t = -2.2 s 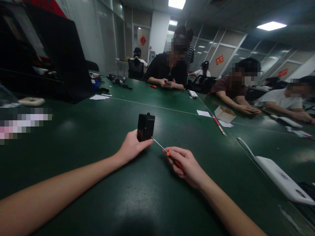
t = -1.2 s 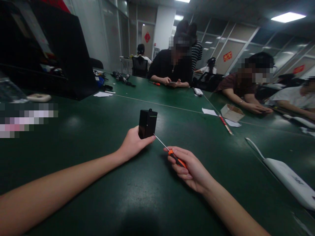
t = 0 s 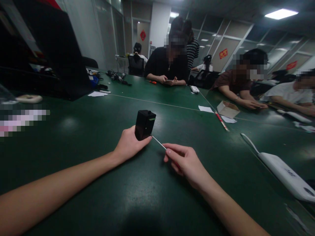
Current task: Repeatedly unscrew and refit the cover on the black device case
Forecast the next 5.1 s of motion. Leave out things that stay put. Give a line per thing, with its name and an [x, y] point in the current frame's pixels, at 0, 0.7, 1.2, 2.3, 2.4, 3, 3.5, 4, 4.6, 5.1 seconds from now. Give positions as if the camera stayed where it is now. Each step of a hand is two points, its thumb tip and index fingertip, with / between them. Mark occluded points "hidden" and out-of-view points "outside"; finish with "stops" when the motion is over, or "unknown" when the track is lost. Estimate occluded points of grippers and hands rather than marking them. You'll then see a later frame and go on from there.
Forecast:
orange and black screwdriver: [168, 151] [171, 152] [170, 152] [168, 151] [170, 151] [171, 151] [170, 144] [170, 146] stops
black device case with circuit board: [142, 125] [144, 126] [144, 127] [145, 127] [146, 127] [147, 127] [144, 126] [147, 128] [148, 128] [149, 131]
black case cover: [149, 127] [151, 127] [151, 128] [152, 128] [152, 128] [153, 128] [150, 126] [153, 128] [155, 129] [155, 132]
right hand: [165, 149]/[160, 146] [166, 152]/[164, 142] [166, 153]/[165, 142] [167, 149]/[162, 148] [168, 150]/[163, 146] [168, 151]/[164, 145] [171, 146]/[167, 142] [169, 147]/[166, 144] [168, 149]/[165, 144] [168, 149]/[163, 144]

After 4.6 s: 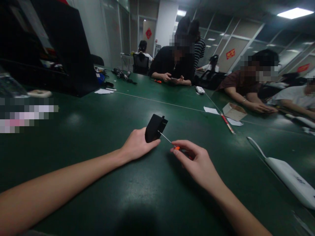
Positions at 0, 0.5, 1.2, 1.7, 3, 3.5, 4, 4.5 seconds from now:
orange and black screwdriver: [177, 149] [175, 149] [176, 151] [180, 150] [189, 141] [183, 147] [177, 149] [171, 148]
black device case with circuit board: [154, 128] [154, 131] [155, 132] [154, 130] [160, 151] [160, 149] [163, 158] [163, 161]
black case cover: [161, 129] [160, 133] [160, 132] [160, 130] [161, 146] [161, 144] [163, 152] [162, 153]
left hand: [159, 141]/[154, 139] [157, 141]/[151, 137] [157, 141]/[151, 137] [160, 140]/[155, 138] [162, 151]/[162, 143] [162, 149]/[162, 141] [165, 159]/[166, 149] [165, 162]/[167, 147]
right hand: [175, 150]/[171, 145] [175, 150]/[169, 144] [173, 152]/[170, 144] [174, 150]/[171, 144] [197, 144]/[185, 137] [188, 149]/[176, 143] [180, 151]/[176, 145] [174, 153]/[167, 149]

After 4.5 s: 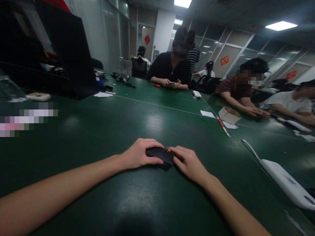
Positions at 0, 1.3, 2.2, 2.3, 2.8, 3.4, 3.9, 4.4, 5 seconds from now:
orange and black screwdriver: [169, 150] [174, 146] stops
black device case with circuit board: [161, 163] [158, 157] [161, 156] [161, 157] [164, 159] [165, 159] [170, 157] [169, 157] [164, 160]
black case cover: [160, 155] [141, 127] [152, 134] [152, 134] [160, 148] [164, 152] [171, 149] [169, 150] [165, 154]
left hand: [163, 164]/[166, 149] [137, 119]/[148, 125] [149, 130]/[161, 133] [149, 130]/[160, 132] [159, 153]/[166, 142] [161, 158]/[166, 143] [159, 150]/[165, 137] [157, 143]/[164, 140] [161, 154]/[167, 146]
right hand: [173, 155]/[165, 151] [178, 148]/[174, 146] [169, 164]/[169, 152] [168, 165]/[168, 155] [168, 165]/[168, 155] [169, 164]/[174, 151] [174, 159]/[185, 147] [174, 160]/[184, 148] [171, 164]/[180, 149]

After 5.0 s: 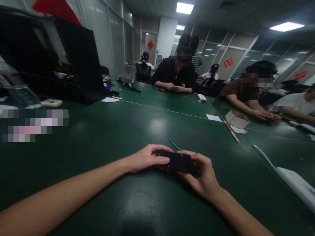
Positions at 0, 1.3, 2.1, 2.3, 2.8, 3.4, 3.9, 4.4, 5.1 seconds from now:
orange and black screwdriver: [182, 150] [182, 150] [182, 150] [182, 150] [182, 150] [185, 155] [183, 158] [182, 159] [180, 168]
black device case with circuit board: [173, 167] [170, 157] [172, 151] [171, 153] [169, 150] [158, 133] [156, 130] [156, 131] [155, 137]
black case cover: [174, 161] [172, 152] [179, 152] [178, 154] [176, 152] [162, 134] [161, 131] [162, 132] [162, 139]
left hand: [170, 161]/[175, 153] [175, 155]/[169, 139] [180, 170]/[181, 163] [181, 179]/[183, 162] [183, 173]/[185, 166] [168, 150]/[167, 145] [165, 146]/[162, 143] [164, 147]/[161, 145] [163, 151]/[160, 148]
right hand: [181, 171]/[190, 156] [183, 154]/[177, 151] [176, 166]/[169, 161] [176, 166]/[168, 159] [173, 164]/[166, 156] [187, 157]/[183, 157] [185, 162]/[181, 155] [181, 161]/[177, 156] [180, 172]/[172, 162]

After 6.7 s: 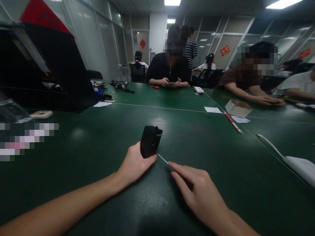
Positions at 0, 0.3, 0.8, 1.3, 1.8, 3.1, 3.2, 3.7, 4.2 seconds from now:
left hand: [156, 154]/[153, 151] [157, 155]/[154, 151] [156, 156]/[153, 152] [157, 155]/[153, 153] [157, 152]/[154, 149] [155, 150]/[156, 138] [156, 150]/[156, 133] [158, 149]/[155, 131] [159, 149]/[156, 135]
right hand: [174, 173]/[165, 165] [182, 176]/[170, 163] [176, 172]/[168, 164] [181, 179]/[171, 167] [176, 168]/[169, 161] [175, 165]/[168, 156] [176, 163]/[168, 157] [176, 167]/[168, 159] [178, 167]/[170, 158]

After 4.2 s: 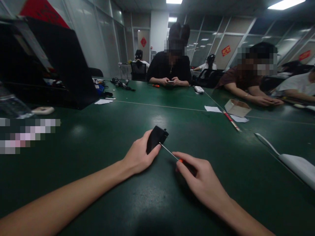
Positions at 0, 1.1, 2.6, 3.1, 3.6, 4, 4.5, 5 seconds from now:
orange and black screwdriver: [180, 161] [182, 158] [180, 159] [179, 159] [197, 150] [195, 153] [197, 153] [188, 154]
black device case with circuit board: [156, 139] [155, 139] [159, 159] [163, 167] [161, 166] stops
black case cover: [162, 140] [162, 139] [160, 152] [165, 163] [163, 162] [162, 161] stops
left hand: [160, 145]/[158, 132] [160, 146]/[157, 131] [167, 163]/[154, 130] [169, 175]/[169, 157] [168, 174]/[166, 158] [168, 172]/[166, 156] stops
right hand: [178, 163]/[171, 154] [179, 162]/[177, 153] [172, 163]/[174, 162] [175, 160]/[171, 157] [209, 139]/[211, 131] [211, 141]/[211, 136] [210, 139]/[209, 135] [195, 141]/[196, 141]

